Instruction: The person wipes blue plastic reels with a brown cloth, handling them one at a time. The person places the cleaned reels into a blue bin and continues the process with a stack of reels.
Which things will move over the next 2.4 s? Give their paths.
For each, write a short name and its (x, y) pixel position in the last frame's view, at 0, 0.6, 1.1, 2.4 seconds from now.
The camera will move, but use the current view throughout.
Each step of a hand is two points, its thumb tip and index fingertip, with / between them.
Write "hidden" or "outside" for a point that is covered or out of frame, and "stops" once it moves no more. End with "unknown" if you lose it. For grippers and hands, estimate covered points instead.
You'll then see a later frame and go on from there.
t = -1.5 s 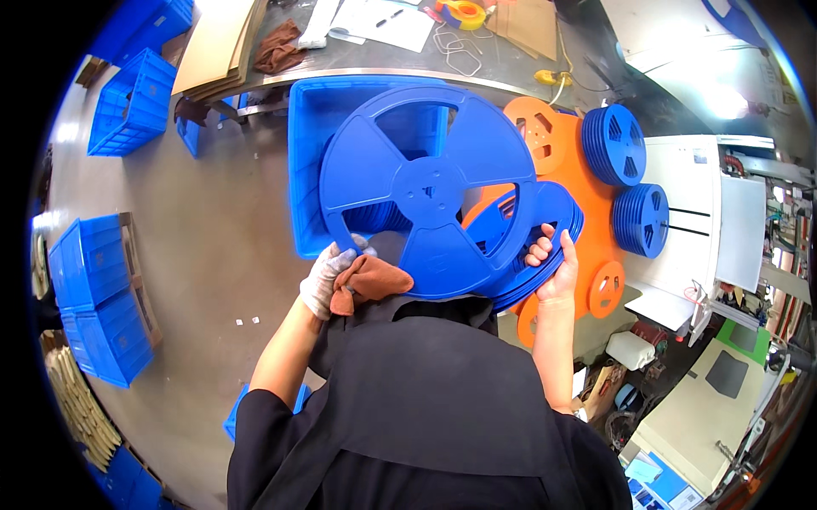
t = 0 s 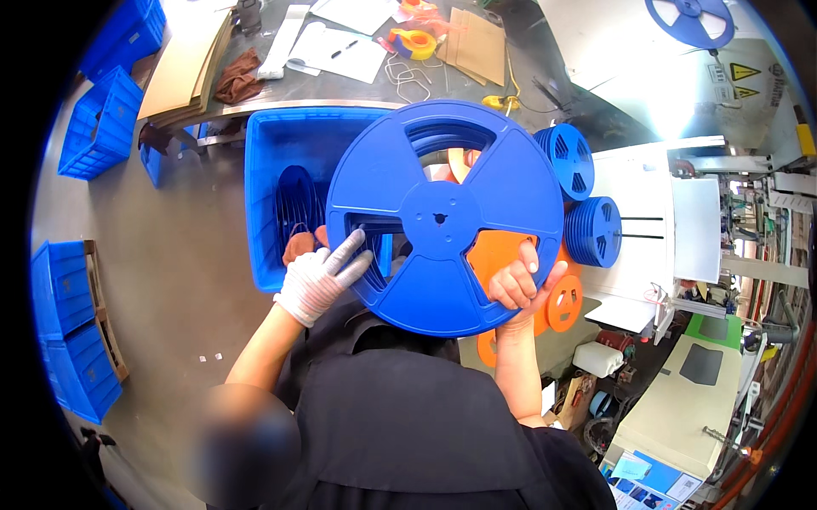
large blue plastic reel: (440, 218) (439, 210) (429, 208) (369, 293)
stack of blue plastic reels: (449, 223) (447, 218) (443, 220) (380, 287)
brown cloth: (304, 246) (296, 244) (291, 200) (341, 270)
left hand: (340, 270)/(365, 259) (339, 275)/(352, 264) (288, 208)/(280, 188) (372, 309)/(368, 281)
right hand: (566, 263)/(536, 268) (578, 253)/(541, 249) (565, 256)/(525, 258) (463, 246)/(441, 281)

